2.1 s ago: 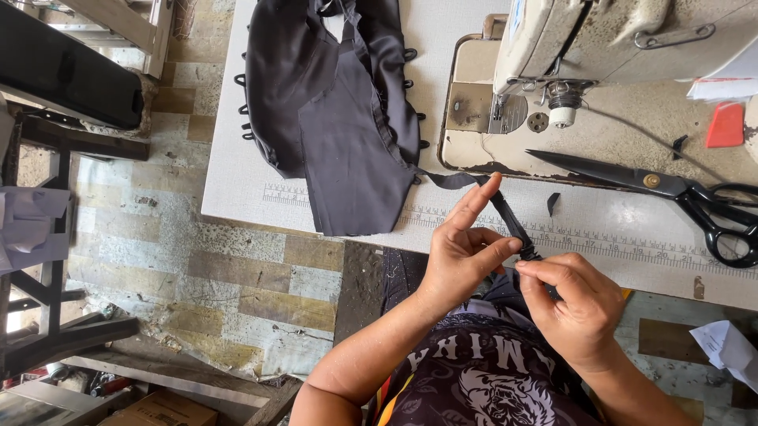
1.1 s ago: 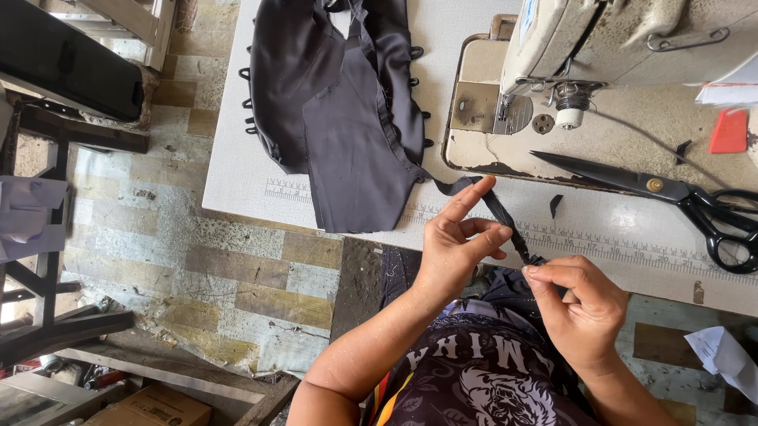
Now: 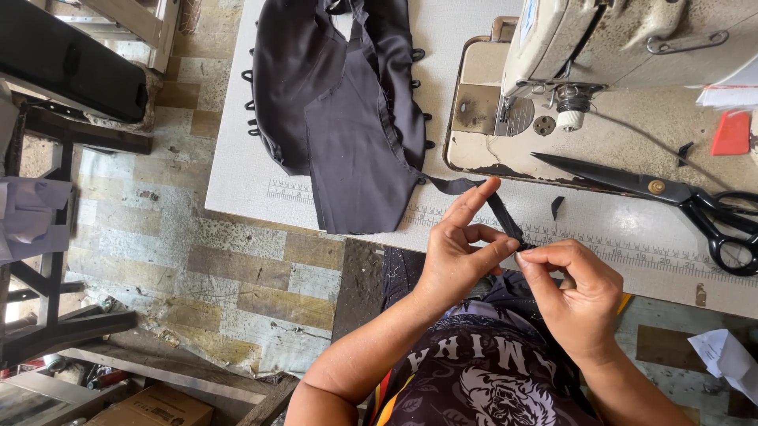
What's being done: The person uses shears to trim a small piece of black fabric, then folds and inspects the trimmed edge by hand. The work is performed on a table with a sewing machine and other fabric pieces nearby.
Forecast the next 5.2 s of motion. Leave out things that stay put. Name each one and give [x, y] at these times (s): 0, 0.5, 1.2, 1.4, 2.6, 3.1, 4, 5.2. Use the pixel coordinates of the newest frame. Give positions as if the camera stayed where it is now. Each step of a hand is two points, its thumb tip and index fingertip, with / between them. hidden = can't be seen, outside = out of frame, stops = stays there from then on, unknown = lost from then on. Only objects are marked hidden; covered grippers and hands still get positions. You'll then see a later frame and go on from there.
black fabric strap of a satin garment: [503, 217] [505, 238] [506, 215] [505, 215] [500, 213] stops
left hand: [516, 243]/[497, 181] [488, 223]/[472, 164] [511, 234]/[494, 170] [512, 236]/[493, 170] [513, 246]/[488, 168] [514, 247]/[489, 169] [505, 233]/[489, 167] [503, 238]/[481, 170]
right hand: [524, 257]/[528, 260] [562, 330]/[561, 296] [523, 274]/[521, 268] [523, 276]/[523, 267] [521, 276]/[523, 265] [519, 271]/[520, 261] [515, 274]/[519, 258] [513, 284]/[520, 272]

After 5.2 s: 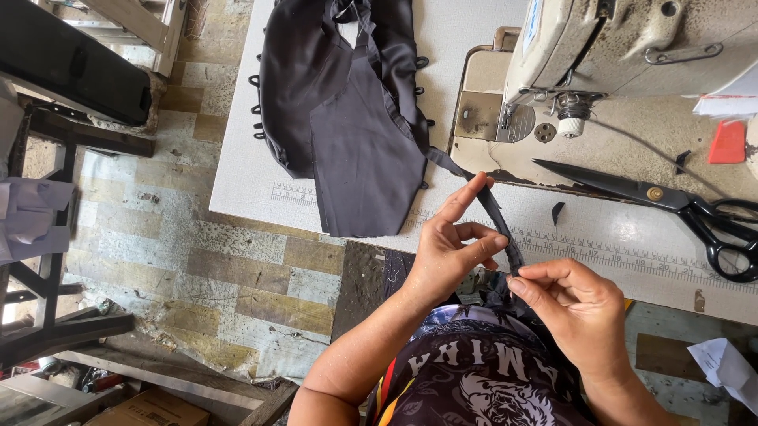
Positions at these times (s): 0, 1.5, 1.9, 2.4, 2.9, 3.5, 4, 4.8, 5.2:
left hand: [505, 242]/[484, 175] [512, 259]/[489, 180] [501, 238]/[485, 173] [503, 244]/[481, 175] [502, 247]/[479, 175] [499, 245]/[473, 174] [498, 242]/[471, 170] [506, 252]/[480, 177] [508, 260]/[485, 179]
right hand: [515, 288]/[522, 276] [513, 276]/[516, 254] [510, 281]/[516, 269] [510, 279]/[516, 266] [510, 282]/[515, 269] [513, 286]/[516, 272] [514, 289]/[518, 276] [511, 278]/[516, 265] [511, 280]/[515, 263]

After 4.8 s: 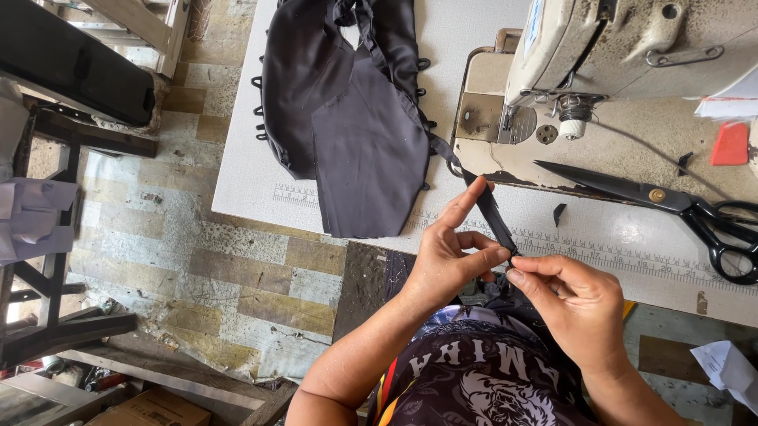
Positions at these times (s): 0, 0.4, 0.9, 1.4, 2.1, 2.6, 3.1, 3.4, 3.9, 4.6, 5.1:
left hand: [507, 253]/[482, 178] [509, 262]/[486, 180] [500, 244]/[477, 174] [503, 253]/[482, 178] [502, 253]/[479, 177] [503, 254]/[480, 176] [498, 246]/[471, 171] [499, 249]/[470, 172] [499, 250]/[470, 172] [505, 257]/[480, 178] [492, 237]/[480, 183]

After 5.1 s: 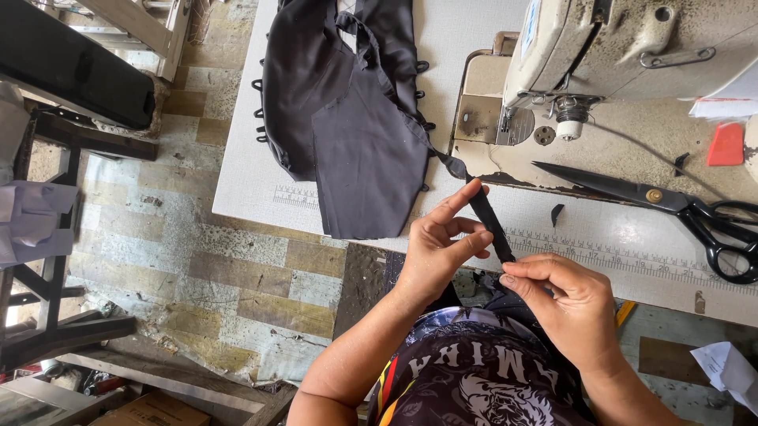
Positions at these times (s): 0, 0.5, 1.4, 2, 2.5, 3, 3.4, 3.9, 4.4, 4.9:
left hand: [490, 238]/[478, 184] [489, 239]/[478, 185] [490, 240]/[480, 183] [499, 248]/[485, 186] [478, 232]/[461, 171] [475, 234]/[461, 174] [503, 253]/[491, 185] [501, 250]/[487, 180] stops
right hand: [504, 284]/[507, 271] [506, 282]/[508, 273] [512, 285]/[512, 273] [508, 282]/[508, 269] [513, 296]/[528, 267] [552, 343]/[554, 326] [510, 281]/[508, 267] [515, 296]/[515, 284] stops

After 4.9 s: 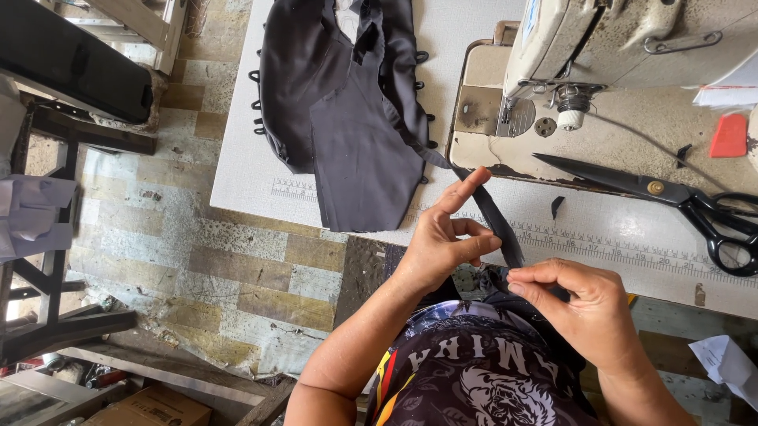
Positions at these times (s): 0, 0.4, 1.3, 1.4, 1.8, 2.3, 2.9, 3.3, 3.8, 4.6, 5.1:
right hand: [513, 290]/[515, 281] [517, 285]/[516, 274] [517, 276]/[515, 266] [518, 277]/[516, 267] [517, 272]/[516, 263] [511, 293]/[511, 272] [515, 284]/[513, 275] [512, 280]/[511, 272] [511, 282]/[510, 274] [511, 273]/[511, 266] [518, 289]/[529, 274]

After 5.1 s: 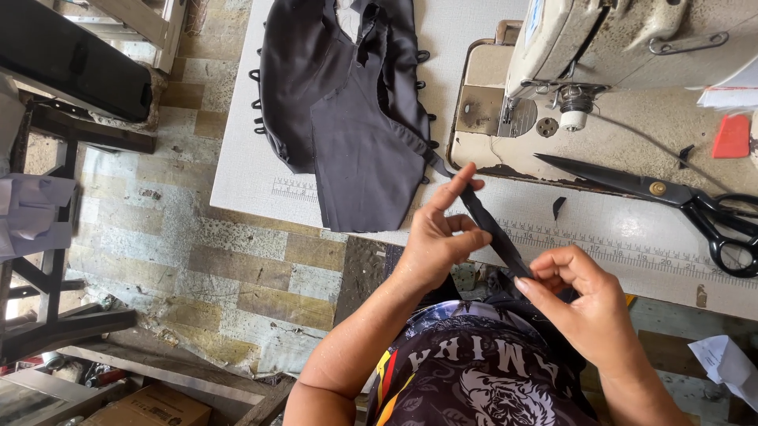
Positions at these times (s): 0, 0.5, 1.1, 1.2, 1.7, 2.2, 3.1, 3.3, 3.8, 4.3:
left hand: [491, 240]/[475, 168] [498, 240]/[491, 180] [506, 241]/[501, 182] [504, 239]/[498, 180] [499, 244]/[484, 171] [496, 246]/[480, 169] [502, 259]/[492, 181] [493, 241]/[485, 177] [493, 239]/[479, 171] [493, 237]/[473, 169]
right hand: [520, 290]/[530, 274] [515, 270]/[513, 257] [514, 267]/[513, 256] [514, 270]/[512, 257] [510, 279]/[508, 259] [509, 276]/[506, 262] [510, 271]/[506, 252] [509, 274]/[507, 258] [511, 276]/[509, 259] [517, 273]/[515, 259]

